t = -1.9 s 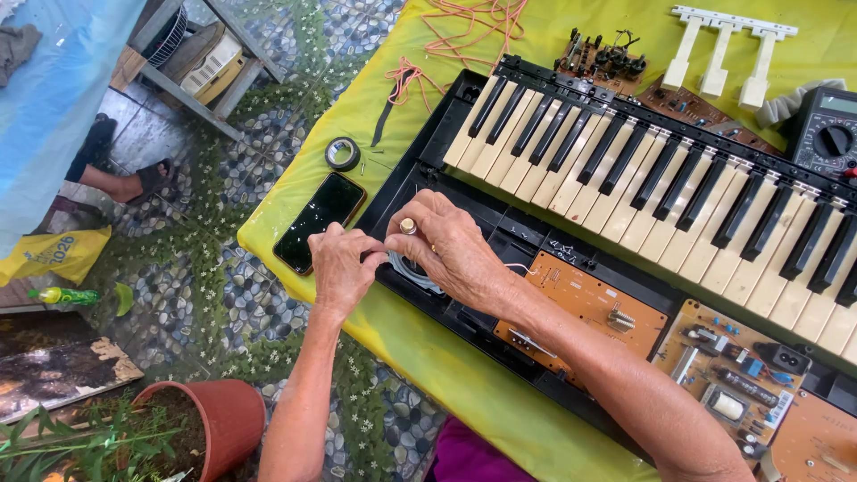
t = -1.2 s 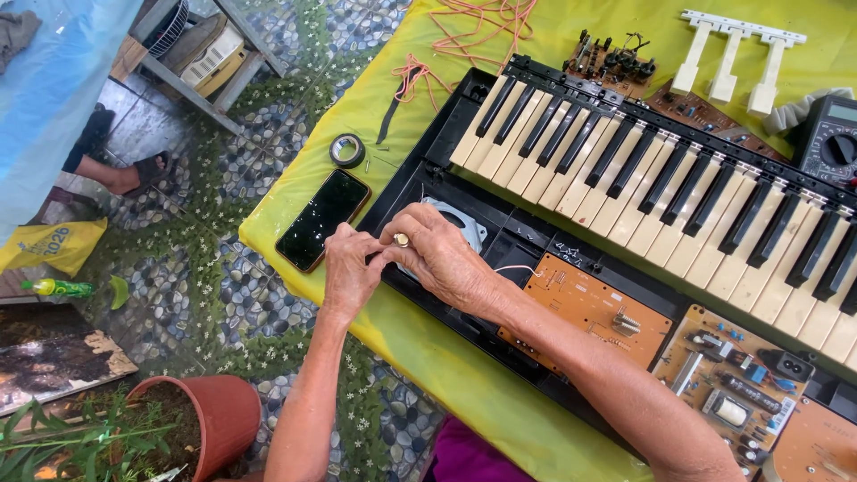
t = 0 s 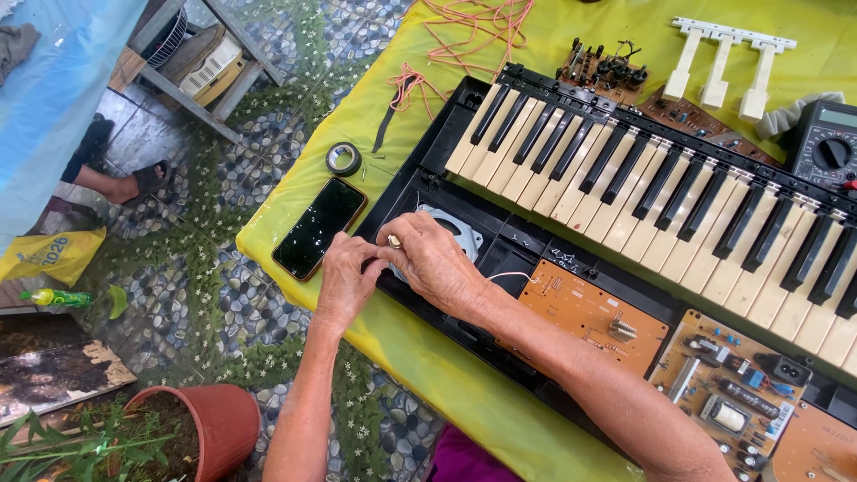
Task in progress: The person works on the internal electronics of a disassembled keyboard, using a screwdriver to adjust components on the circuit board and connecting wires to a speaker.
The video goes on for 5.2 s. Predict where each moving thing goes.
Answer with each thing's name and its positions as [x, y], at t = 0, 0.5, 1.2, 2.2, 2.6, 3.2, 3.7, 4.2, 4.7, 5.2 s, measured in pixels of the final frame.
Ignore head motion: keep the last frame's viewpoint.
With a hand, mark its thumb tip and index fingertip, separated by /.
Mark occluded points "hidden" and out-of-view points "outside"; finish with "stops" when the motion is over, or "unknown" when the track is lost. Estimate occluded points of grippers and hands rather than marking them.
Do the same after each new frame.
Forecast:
clear-handled screwdriver with metal cap: [394, 242] [387, 245] hidden [358, 248] [353, 244] [361, 239] [367, 235] [367, 238] stops
right hand: [377, 250]/[383, 246] [373, 255]/[380, 249] [370, 254]/[369, 252] [362, 246]/[368, 246] [343, 250]/[357, 242] [344, 254]/[342, 249] [354, 244]/[375, 233] [352, 249]/[373, 235] [344, 262]/[352, 247] [353, 263]/[358, 253]

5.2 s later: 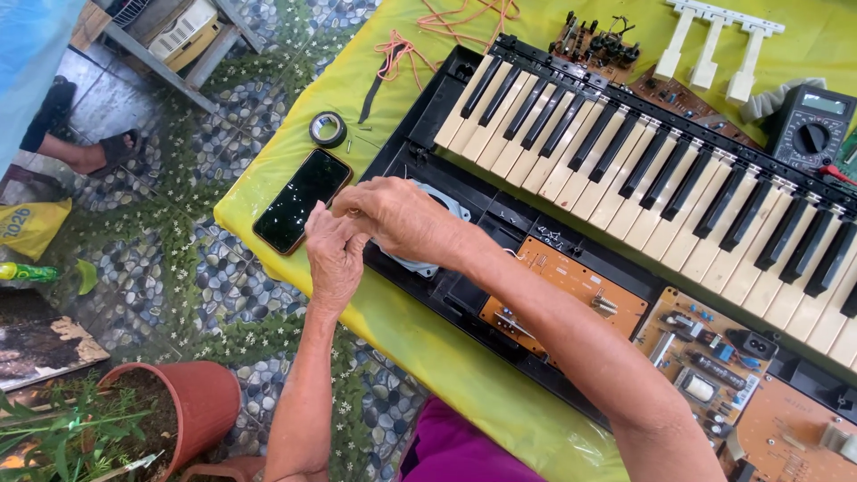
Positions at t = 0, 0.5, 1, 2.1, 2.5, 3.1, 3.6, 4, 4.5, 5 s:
clear-handled screwdriver with metal cap: [351, 214] [352, 208] [325, 221] [623, 208] [599, 207] [604, 211] [576, 209] [549, 207] [553, 206] [560, 200]
left hand: [373, 229]/[371, 225] [378, 232]/[368, 232] [356, 230]/[353, 236] [507, 224]/[500, 217] [509, 212]/[497, 211] [505, 214]/[494, 204] [499, 208]/[497, 214] [495, 212]/[496, 218] stops
right hand: [337, 232]/[342, 222] [336, 222]/[350, 202] [316, 234]/[324, 218] [601, 206]/[610, 196] [579, 207]/[587, 196] [584, 208]/[590, 197] [564, 206]/[566, 193] [539, 210]/[537, 197] [547, 207]/[546, 193] [576, 187]/[574, 178]

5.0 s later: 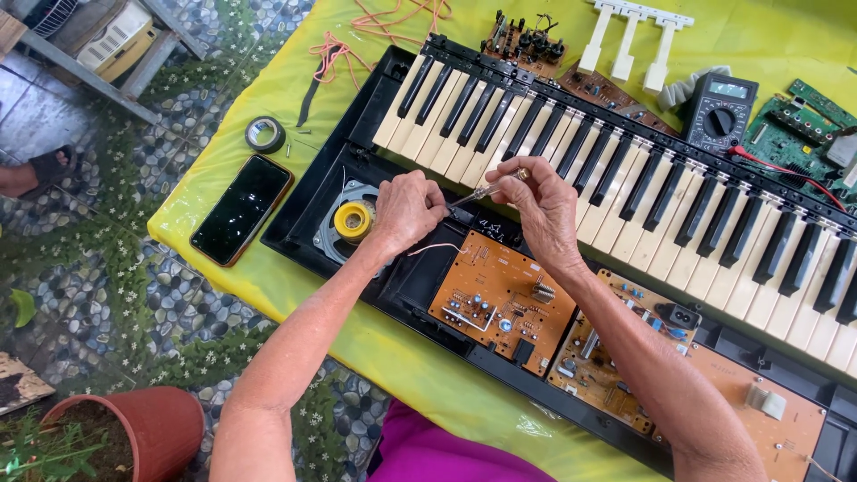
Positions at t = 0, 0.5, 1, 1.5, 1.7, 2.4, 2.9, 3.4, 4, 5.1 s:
clear-handled screwdriver with metal cap: [487, 189] [493, 190] [483, 193] [479, 189] [476, 189] [480, 186] [481, 184] [462, 208] [431, 246] [438, 241]
left hand: [441, 210]/[439, 212] [447, 209]/[447, 209] [436, 210]/[437, 211] [430, 205]/[433, 208] [430, 205]/[432, 209] [433, 208]/[431, 206] [431, 207]/[427, 205] [437, 195]/[432, 189] [309, 267]/[316, 265] [335, 289]/[339, 290]
right hand: [501, 176]/[499, 168] [506, 177]/[507, 170] [499, 179]/[498, 174] [495, 176]/[493, 169] [491, 176]/[489, 170] [497, 172]/[495, 166] [502, 168]/[499, 164] [486, 160]/[484, 163] [314, 267]/[326, 267] [375, 272]/[371, 268]

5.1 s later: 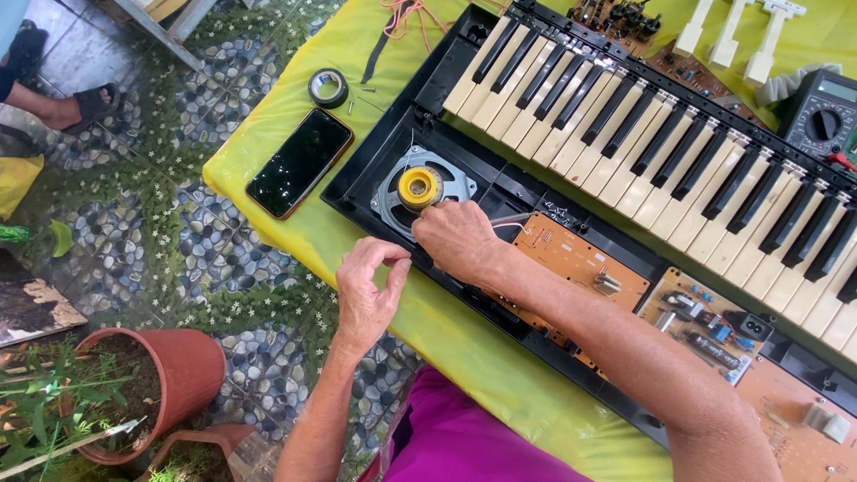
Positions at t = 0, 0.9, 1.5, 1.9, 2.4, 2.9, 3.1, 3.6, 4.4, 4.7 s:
clear-handled screwdriver with metal cap: [506, 220] [511, 229] [482, 230] [449, 231] [447, 223] [451, 223] [454, 222] [456, 227] hidden hidden
left hand: [407, 255]/[410, 257] [412, 260]/[418, 256] [419, 247]/[423, 245] [420, 244]/[431, 241] [421, 249]/[431, 241] [421, 249]/[431, 242] [421, 250]/[432, 243] [423, 248]/[433, 244] [432, 245]/[426, 242] [440, 246]/[428, 243]
right hand: [436, 243]/[433, 239] [429, 243]/[438, 235] [427, 232]/[419, 225] [435, 241]/[434, 225] [435, 230]/[435, 217] [436, 229]/[437, 217] [441, 226]/[440, 214] [443, 232]/[444, 220] [413, 226]/[412, 229] [411, 224]/[419, 232]

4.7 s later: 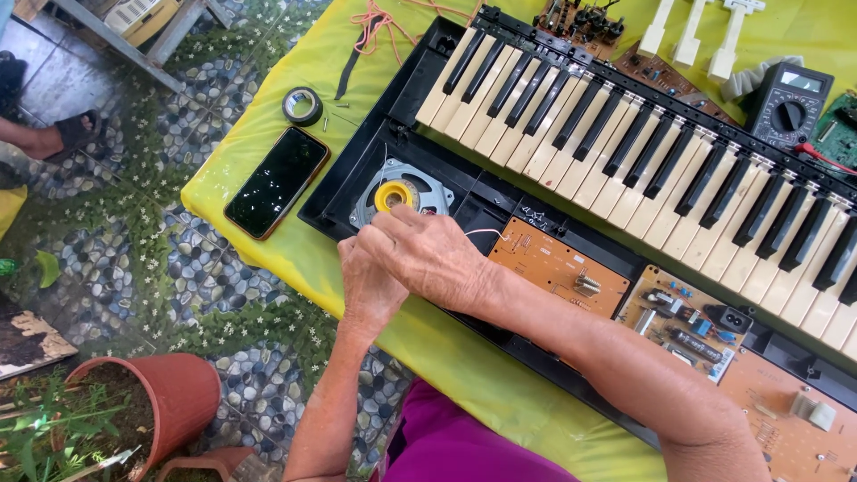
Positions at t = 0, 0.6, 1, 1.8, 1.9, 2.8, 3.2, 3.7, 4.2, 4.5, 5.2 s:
clear-handled screwdriver with metal cap: hidden hidden hidden [379, 242] [379, 243] [383, 247] [563, 146] [577, 185] [584, 207] [582, 203] [585, 194]
left hand: [415, 257]/[403, 255] [399, 245]/[397, 252] [403, 244]/[395, 262] [406, 253]/[400, 253] [407, 255]/[412, 246] [405, 256]/[398, 256] [476, 229]/[475, 210] [487, 194]/[483, 192] [478, 194]/[475, 193] stops
right hand: [376, 240]/[384, 247] [376, 235]/[368, 232] [360, 240]/[374, 235] [349, 270]/[360, 231] [362, 269]/[357, 259] [376, 261]/[369, 238] [544, 154]/[541, 139] [527, 195]/[520, 190] [501, 195]/[508, 200] [493, 195]/[504, 196] [504, 190]/[505, 198]

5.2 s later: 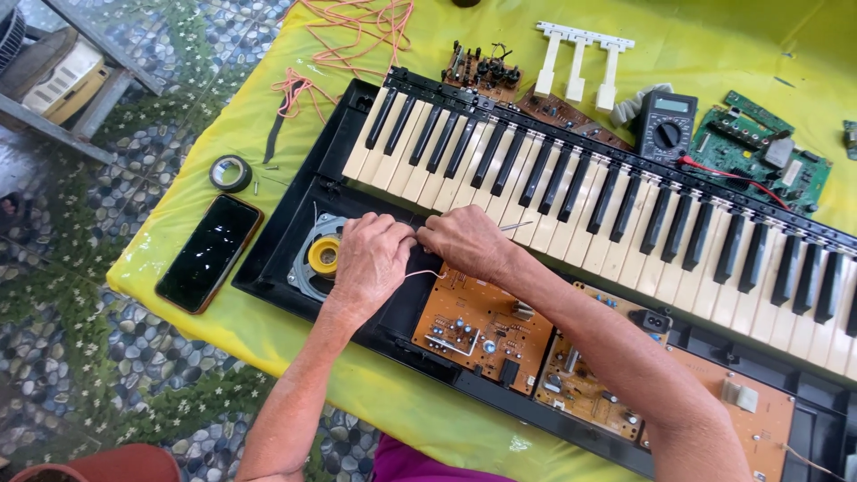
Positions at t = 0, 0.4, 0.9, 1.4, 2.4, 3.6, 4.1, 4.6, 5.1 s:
clear-handled screwdriver with metal cap: [509, 228] [508, 224] [508, 222] [434, 213] [396, 217] [381, 225] [382, 214] stops
left hand: [410, 239]/[412, 240] [415, 242]/[412, 240] [413, 242]/[411, 239] [402, 217]/[410, 217] [380, 243]/[382, 243] [348, 250]/[355, 249] [353, 251]/[362, 251] [362, 253]/[370, 253] [372, 250]/[380, 248]
right hand: [436, 233]/[439, 240] [443, 235]/[441, 241] [441, 235]/[440, 239] [424, 218]/[421, 216] [362, 247]/[370, 240] [382, 238]/[388, 239] [380, 242]/[384, 243] [389, 235]/[386, 240] [386, 237]/[385, 242]

